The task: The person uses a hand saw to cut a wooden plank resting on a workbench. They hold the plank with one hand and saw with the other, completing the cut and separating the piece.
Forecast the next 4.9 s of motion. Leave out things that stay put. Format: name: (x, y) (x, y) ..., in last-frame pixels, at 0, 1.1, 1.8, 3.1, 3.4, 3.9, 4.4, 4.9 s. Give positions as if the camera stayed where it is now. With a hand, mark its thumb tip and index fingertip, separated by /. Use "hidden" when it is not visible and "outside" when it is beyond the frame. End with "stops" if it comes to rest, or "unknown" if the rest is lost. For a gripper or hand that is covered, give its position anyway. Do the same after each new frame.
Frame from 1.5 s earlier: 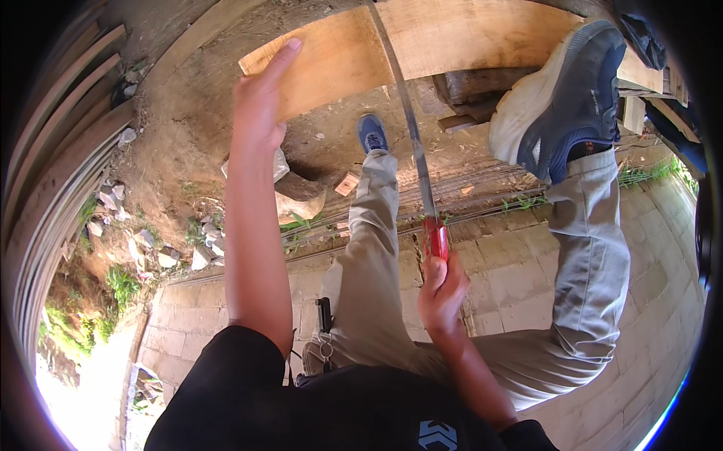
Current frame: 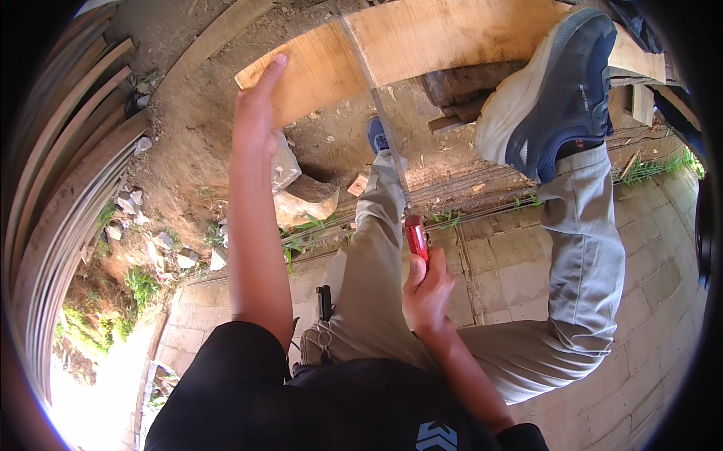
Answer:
hand saw with red handle: (392, 147) (402, 150) (405, 116) (432, 164) (445, 204) (451, 119) (419, 126) (431, 164)
left hand: (283, 54)/(283, 67) (284, 59)/(290, 68) (289, 68)/(294, 73) (296, 59)/(296, 66) (293, 58)/(296, 66) (294, 58)/(303, 64) (297, 58)/(307, 66) (303, 66)/(310, 74)
right hand: (417, 252)/(422, 261) (424, 247)/(428, 256) (428, 198)/(428, 212) (445, 285)/(444, 288) (458, 341)/(454, 340) (448, 257)/(463, 237) (428, 221)/(443, 213) (438, 283)/(455, 276)

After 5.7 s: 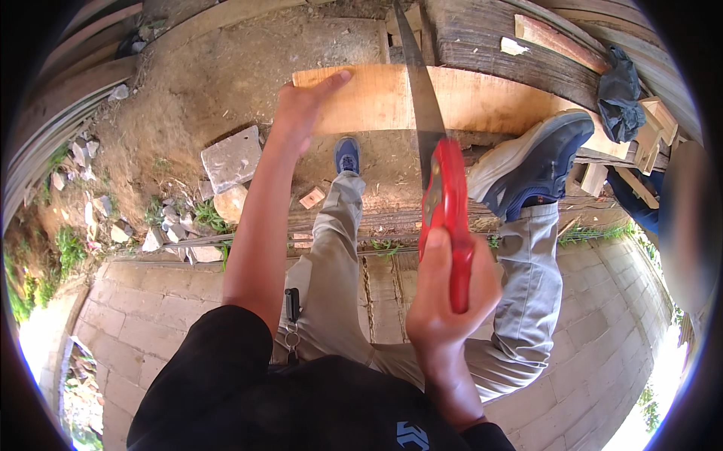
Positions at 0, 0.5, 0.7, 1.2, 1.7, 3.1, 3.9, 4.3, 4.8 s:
hand saw with red handle: (437, 158) (439, 177) (459, 207) (466, 179) (464, 163) (493, 179) (429, 173) (419, 158) (400, 175)
left hand: (347, 78)/(337, 88) (345, 79)/(327, 101) (348, 89)/(332, 97) (347, 84)/(340, 96) (344, 83)/(337, 96) (347, 84)/(342, 90) (344, 82)/(327, 88) (344, 78)/(336, 84) (341, 74)/(330, 81)
right hand: (433, 248)/(438, 252) (452, 261)/(445, 272) (472, 302)/(459, 313) (503, 270)/(489, 286) (510, 228)/(499, 242) (528, 266)/(513, 275) (427, 274)/(430, 275) (417, 248)/(418, 250) (398, 268)/(407, 268)

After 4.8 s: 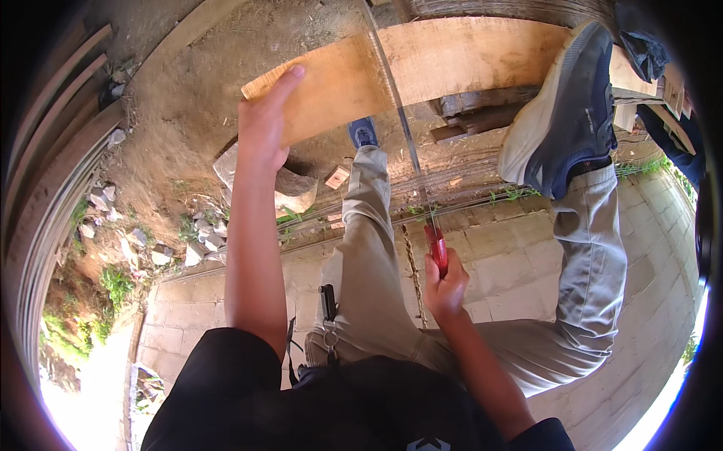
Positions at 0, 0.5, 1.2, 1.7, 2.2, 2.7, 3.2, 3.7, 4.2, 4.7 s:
hand saw with red handle: (411, 152) (417, 154) (413, 162) (408, 161) (410, 149) (414, 123) (411, 122) (416, 150) (405, 155) (409, 162)
left hand: (302, 67)/(299, 74) (300, 65)/(297, 73) (297, 58)/(295, 63) (297, 58)/(293, 68) (304, 56)/(296, 64) (305, 56)/(300, 63) (308, 52)/(303, 58) (300, 54)/(296, 60) (295, 57)/(289, 62) (294, 51)/(292, 66)
right hand: (425, 256)/(436, 254) (424, 255)/(435, 260) (412, 265)/(427, 265) (411, 250)/(425, 258) (407, 229)/(424, 238) (406, 202)/(425, 213) (406, 198)/(425, 213) (412, 230)/(426, 241) (412, 251)/(423, 259) (414, 265)/(426, 274)

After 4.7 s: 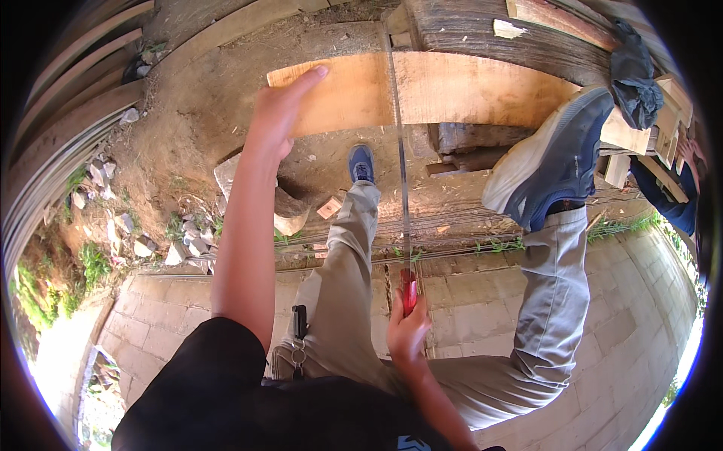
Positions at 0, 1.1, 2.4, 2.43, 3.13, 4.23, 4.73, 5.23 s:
hand saw with red handle: (404, 192) (406, 176) (405, 178) (408, 182) (399, 153) (409, 187) (401, 172) (401, 149)
left hand: (325, 70)/(318, 84) (338, 56)/(321, 69) (332, 64)/(321, 72) (331, 65)/(321, 75) (331, 60)/(314, 71) (333, 60)/(321, 68) (329, 63)/(314, 67) (327, 64)/(317, 75)
right hand: (396, 289)/(407, 300) (386, 253)/(397, 268) (395, 257)/(407, 272) (396, 264)/(407, 279) (390, 214)/(403, 235) (397, 265)/(406, 281) (395, 248)/(406, 266) (393, 223)/(405, 239)

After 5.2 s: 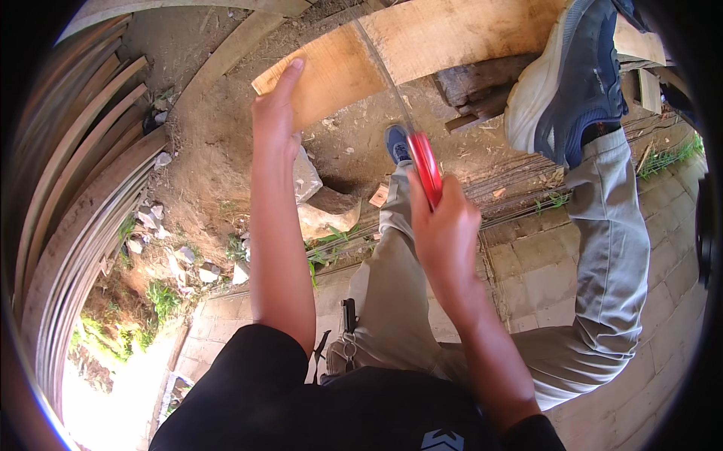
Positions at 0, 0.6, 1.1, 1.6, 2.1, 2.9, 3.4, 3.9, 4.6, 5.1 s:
hand saw with red handle: (407, 116) (421, 141) (430, 141) (450, 185) (507, 202) (465, 197) (393, 146) (365, 60) (275, 14) (342, 45)
left hand: (302, 60)/(303, 72) (304, 56)/(302, 68) (308, 55)/(304, 66) (309, 51)/(305, 63) (305, 66)/(286, 50) (338, 42)/(325, 64) (348, 43)/(327, 64) (352, 40)/(324, 66) (354, 38)/(326, 66) (351, 35)/(318, 71)
right hand: (419, 195)/(438, 209) (435, 228)/(450, 244) (439, 242)/(453, 257) (460, 302)/(471, 315) (501, 402)/(523, 379) (470, 394)/(503, 365) (431, 335)/(469, 354) (415, 150)/(436, 192) (289, 17)/(339, 72) (402, 120)/(420, 130)

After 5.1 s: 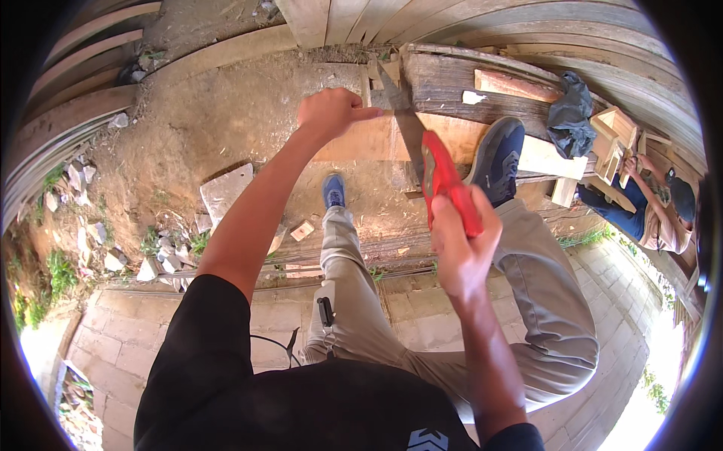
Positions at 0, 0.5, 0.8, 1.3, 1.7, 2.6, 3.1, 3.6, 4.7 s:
hand saw with red handle: (426, 152) (423, 155) (476, 65) (461, 186) (443, 218) (419, 133) (404, 142) (422, 150) (436, 79)
right hand: (441, 200)/(442, 205) (435, 209)/(433, 219) (506, 78)/(508, 111) (495, 260)/(483, 279) (459, 297)/(450, 299) (422, 150)/(425, 177) (399, 166)/(403, 181) (418, 181)/(417, 200) (439, 36)/(446, 61)

